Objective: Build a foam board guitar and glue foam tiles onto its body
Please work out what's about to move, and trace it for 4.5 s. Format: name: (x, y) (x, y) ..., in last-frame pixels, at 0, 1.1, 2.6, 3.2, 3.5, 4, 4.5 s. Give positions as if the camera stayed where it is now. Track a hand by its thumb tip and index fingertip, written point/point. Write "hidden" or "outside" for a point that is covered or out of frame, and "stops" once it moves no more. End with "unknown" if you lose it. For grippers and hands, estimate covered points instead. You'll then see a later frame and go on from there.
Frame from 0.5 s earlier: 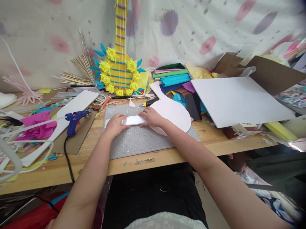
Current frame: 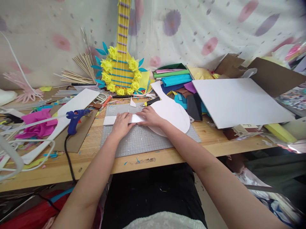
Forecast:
white foam neck strip: (134, 118) (134, 119) (132, 116) (129, 117) (124, 118) (129, 116) (118, 99)
blue hot glue gun: (75, 118) (75, 118) (75, 118) (75, 115) (93, 100) (153, 102) (163, 101)
left hand: (134, 123)/(133, 115) (132, 124)/(132, 116) (127, 119)/(127, 112) (80, 119)/(71, 120) (101, 104)/(90, 104) (139, 109)/(139, 107) (121, 92)/(120, 97)
right hand: (137, 125)/(136, 114) (140, 125)/(136, 114) (146, 103)/(144, 103) (143, 108)/(144, 106) (120, 112)/(120, 112) (150, 99)/(150, 102) (161, 99)/(158, 102)

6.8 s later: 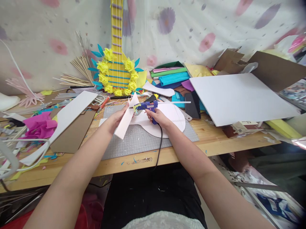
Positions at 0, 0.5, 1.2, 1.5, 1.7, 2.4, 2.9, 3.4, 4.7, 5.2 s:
white foam neck strip: (127, 117) (122, 122) (122, 122) (121, 121) (122, 120) (119, 107) (115, 107) (121, 113) (117, 120) (116, 123)
blue hot glue gun: (149, 107) (155, 104) (155, 103) (149, 107) (143, 112) (139, 118) (141, 117) (144, 112) (153, 105) (154, 103)
left hand: (130, 102)/(136, 111) (128, 108)/(134, 116) (127, 109)/(133, 115) (126, 107)/(133, 114) (126, 107)/(133, 112) (115, 94)/(125, 102) (109, 94)/(121, 98) (119, 99)/(129, 105) (122, 104)/(129, 111) (123, 107)/(129, 115)
right hand: (145, 110)/(148, 114) (150, 103)/(152, 108) (150, 103)/(153, 108) (144, 109)/(149, 115) (141, 115)/(145, 120) (138, 123)/(142, 127) (139, 122)/(145, 126) (141, 116)/(146, 119) (147, 107)/(152, 113) (148, 105)/(152, 110)

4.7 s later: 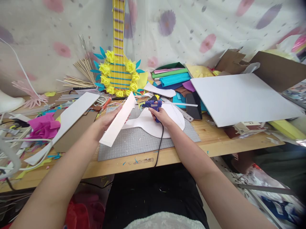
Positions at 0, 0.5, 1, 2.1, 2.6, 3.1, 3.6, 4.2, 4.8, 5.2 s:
white foam neck strip: (119, 120) (118, 123) (119, 125) hidden (121, 57) (129, 83) (134, 119) (132, 120) (131, 122) (131, 123)
blue hot glue gun: (154, 106) (155, 104) (158, 103) hidden (86, 118) (78, 122) stops
left hand: (123, 105)/(130, 112) (125, 108)/(130, 116) (129, 112)/(131, 120) unknown
right hand: (148, 108)/(153, 114) (150, 106)/(153, 111) (153, 103)/(154, 109) unknown

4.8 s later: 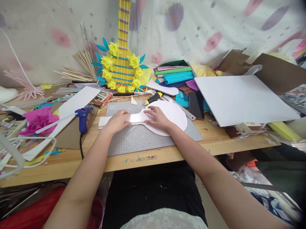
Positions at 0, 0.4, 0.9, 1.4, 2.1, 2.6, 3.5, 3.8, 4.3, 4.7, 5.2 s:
white guitar-shaped foam board: (158, 119) (158, 119) (158, 119) (158, 119) (158, 119) (166, 117) (167, 118) stops
left hand: (130, 122)/(131, 116) (131, 123)/(132, 117) (131, 124)/(132, 118) (130, 125)/(132, 118) (131, 124)/(132, 118) (114, 112)/(115, 109) (114, 124)/(112, 114) (113, 122)/(112, 115) (113, 119)/(110, 114) (115, 118)/(114, 114) (120, 118)/(114, 111)
right hand: (145, 122)/(144, 112) (145, 122)/(144, 113) (144, 122)/(143, 112) (144, 123)/(143, 112) (139, 124)/(137, 114) (139, 123)/(138, 114) (121, 123)/(124, 116) (120, 123)/(124, 117) (120, 124)/(123, 117) (120, 124)/(124, 117) (122, 124)/(124, 114)

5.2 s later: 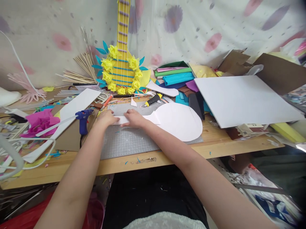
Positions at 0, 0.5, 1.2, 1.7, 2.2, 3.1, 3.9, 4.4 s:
white guitar-shaped foam board: (168, 121) (170, 121) (169, 121) (170, 111) (161, 92) (119, 98) (124, 100) (138, 100)
white foam neck strip: (135, 120) (137, 121) (135, 120) (135, 112) (129, 101) (128, 130) (125, 133) (118, 128)
yellow and black utility knife: (153, 100) (153, 100) (153, 100) (153, 100) (153, 100) (153, 100) (159, 102) (171, 107)
small white foam headstock piece: (163, 90) (163, 90) (163, 90) (163, 90) (163, 90) (163, 90) (165, 95) (173, 95)
left hand: (120, 119)/(114, 113) (132, 126)/(133, 118) (129, 126)/(130, 120) (130, 117)/(132, 107) (127, 106)/(125, 94) (128, 105)/(126, 106) (123, 106)/(125, 107) (132, 106)/(133, 105)
right hand: (122, 126)/(124, 116) (146, 128)/(142, 114) (144, 126)/(142, 117) (143, 119)/(140, 106) (155, 86)/(154, 88) (158, 101)/(154, 95) (158, 107)/(152, 98) (164, 111)/(158, 104)

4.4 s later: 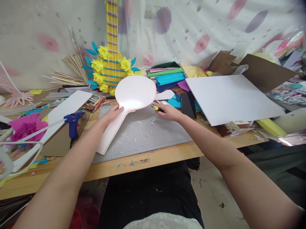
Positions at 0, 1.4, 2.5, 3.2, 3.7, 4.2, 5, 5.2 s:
white guitar-shaped foam board: (130, 102) (136, 110) stops
yellow and black utility knife: (158, 109) (140, 118) (137, 118) (139, 119) (142, 120) (139, 120) stops
left hand: (125, 107)/(126, 107) (127, 116)/(127, 111) (129, 117)/(131, 115) stops
right hand: (157, 112)/(151, 104) (141, 120)/(141, 117) (140, 118)/(138, 117) (141, 119)/(141, 119) (145, 121)/(145, 120) (142, 120)/(143, 118) (140, 118)/(140, 119) (141, 118)/(141, 120)

